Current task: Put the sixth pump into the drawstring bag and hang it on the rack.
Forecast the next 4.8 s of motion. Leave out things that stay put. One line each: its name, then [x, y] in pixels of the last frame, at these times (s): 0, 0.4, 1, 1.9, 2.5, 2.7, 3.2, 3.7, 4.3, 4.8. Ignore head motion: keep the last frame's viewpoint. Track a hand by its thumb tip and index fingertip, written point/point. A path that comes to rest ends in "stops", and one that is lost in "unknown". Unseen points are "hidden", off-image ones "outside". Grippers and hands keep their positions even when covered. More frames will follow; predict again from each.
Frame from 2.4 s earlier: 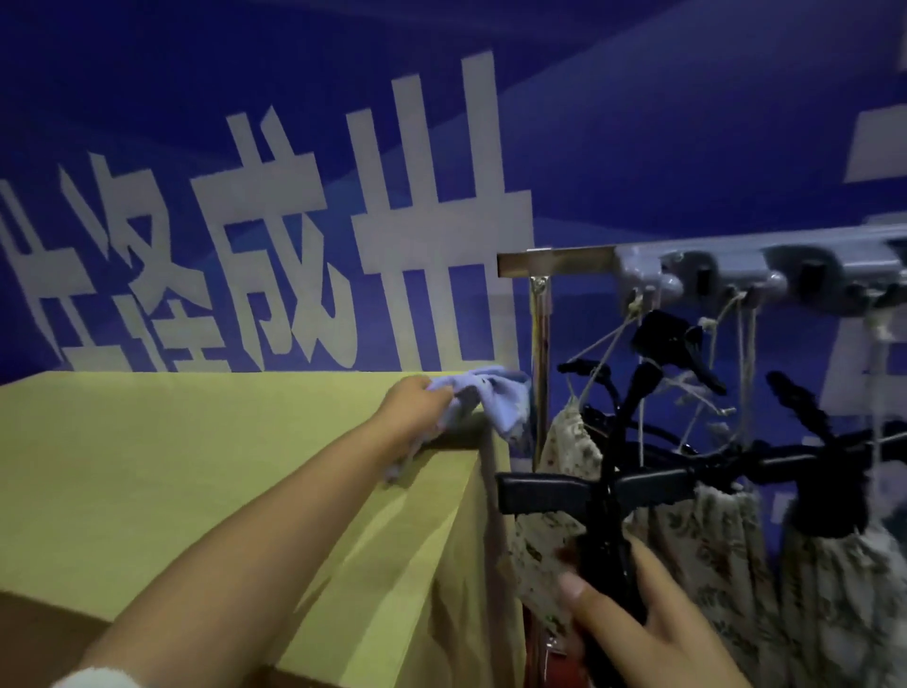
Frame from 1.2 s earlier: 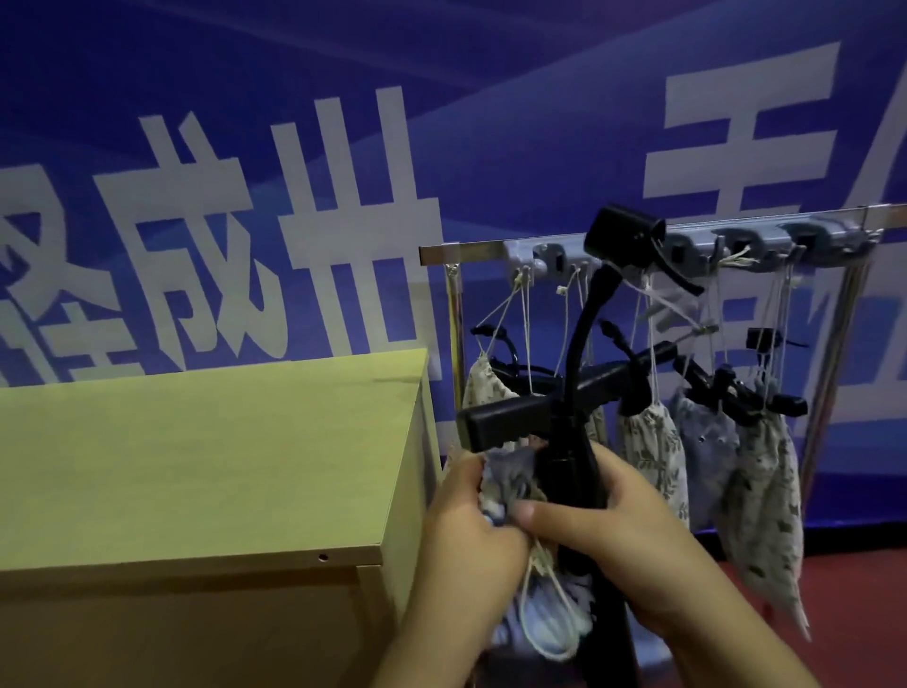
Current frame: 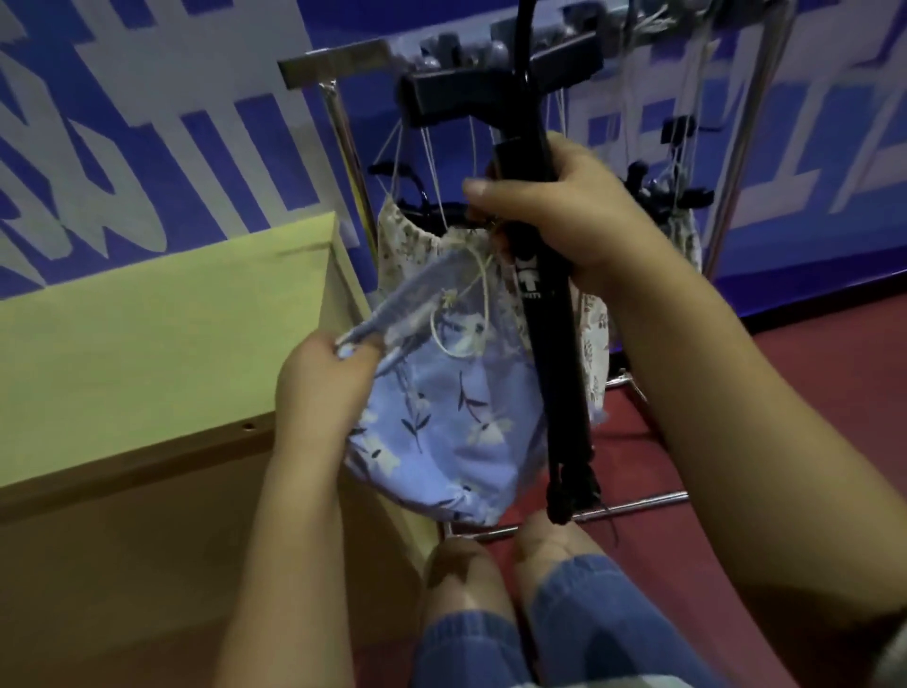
black hand pump: [543, 277] [520, 206] [477, 72] [447, 124] [489, 157] [462, 201] [477, 192] [520, 212] [531, 247] [540, 283]
blue floral drawstring bag: [446, 404] [469, 420] [500, 441] [444, 421] [446, 453] [428, 445] [432, 382] [538, 403] [553, 393] [528, 407]

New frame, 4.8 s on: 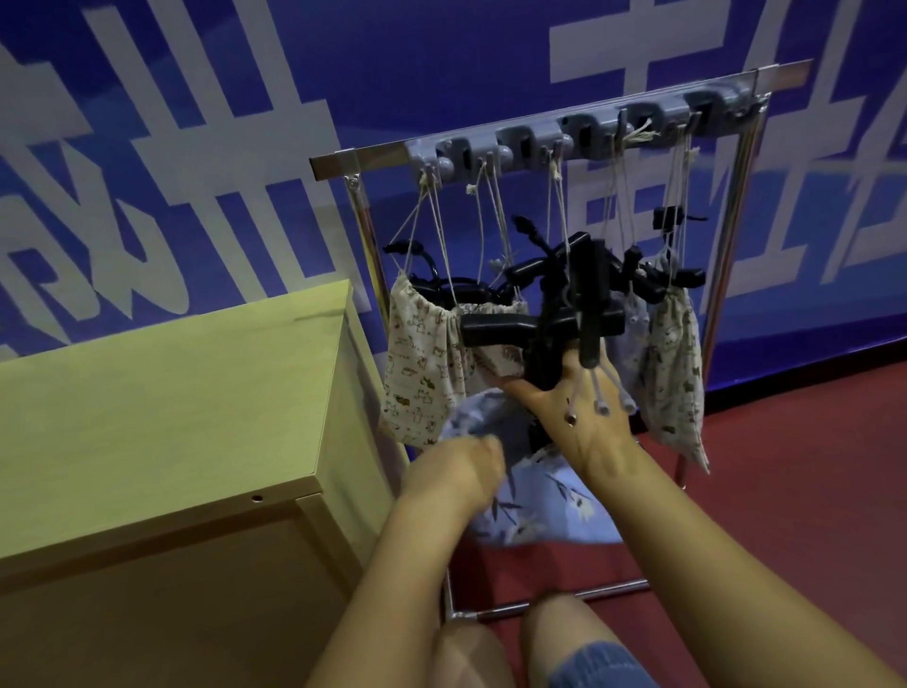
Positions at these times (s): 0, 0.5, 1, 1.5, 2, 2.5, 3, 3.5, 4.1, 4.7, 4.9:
black hand pump: [546, 362] [531, 369] [544, 387] [544, 375] [538, 423] [548, 417] [579, 382] [545, 405] [501, 407] [519, 399] [509, 386]
blue floral drawstring bag: [536, 482] [533, 475] [538, 515] [562, 539] [562, 543] [540, 525] [551, 516] [531, 521] [484, 538] [495, 551] [499, 534]
left hand: [475, 449]/[473, 454] [505, 396]/[489, 410] [480, 442]/[451, 416] [463, 438]/[472, 408] [470, 423]/[480, 434] [451, 418]/[455, 405] [416, 473]/[426, 457] [433, 424]/[431, 441] [372, 420]/[383, 438] [385, 429]/[402, 444] [377, 430]/[386, 450]
right hand: [507, 372]/[532, 359] [495, 378]/[517, 363] [499, 340]/[520, 334] [481, 381]/[518, 346] [493, 360]/[558, 386] [490, 355]/[555, 379] [543, 307]/[546, 312] [526, 377]/[535, 356] [585, 374]/[552, 376] [551, 326]/[562, 330] [549, 315]/[555, 306]

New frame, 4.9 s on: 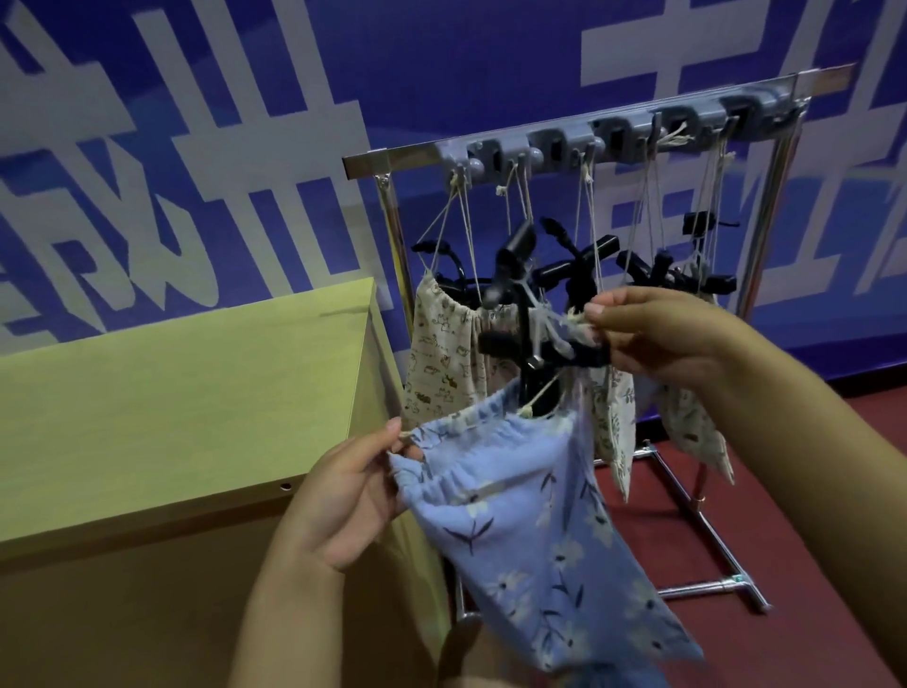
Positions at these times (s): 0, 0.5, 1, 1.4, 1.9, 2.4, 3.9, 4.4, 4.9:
black hand pump: [537, 386] [500, 426] [522, 410] [559, 434] [542, 461] [510, 510] [512, 398] [556, 346] [671, 422]
blue floral drawstring bag: [524, 532] [530, 544] [527, 549] [504, 491] [507, 427] [566, 451] [526, 489] [533, 491] [663, 478]
left hand: [406, 424]/[415, 444] [441, 469]/[451, 458] [398, 474]/[406, 464] [388, 443]/[393, 449] [425, 466]/[430, 476] [459, 488]/[450, 483] [322, 421]/[307, 435] unknown
right hand: [578, 317]/[585, 308] [568, 347]/[565, 331] [590, 328]/[579, 327] [560, 323]/[552, 304] [593, 298]/[562, 262] [582, 286]/[573, 252] [669, 253]/[677, 229] [783, 251]/[784, 247] [738, 120]/[703, 96]

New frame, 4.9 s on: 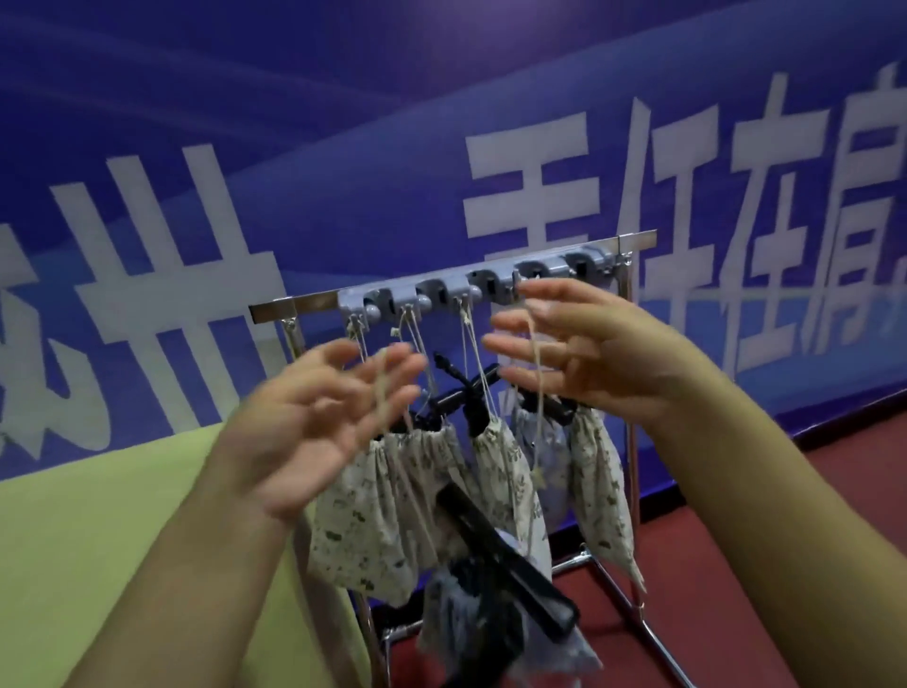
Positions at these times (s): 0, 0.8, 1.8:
black hand pump: [493, 575] [731, 403] [638, 363]
blue floral drawstring bag: [496, 631] [729, 444] [630, 427]
left hand: [384, 390]/[370, 340] [666, 292]/[685, 300] [607, 329]/[603, 323]
right hand: [523, 312]/[505, 289] [640, 274]/[620, 272] [625, 285]/[619, 290]

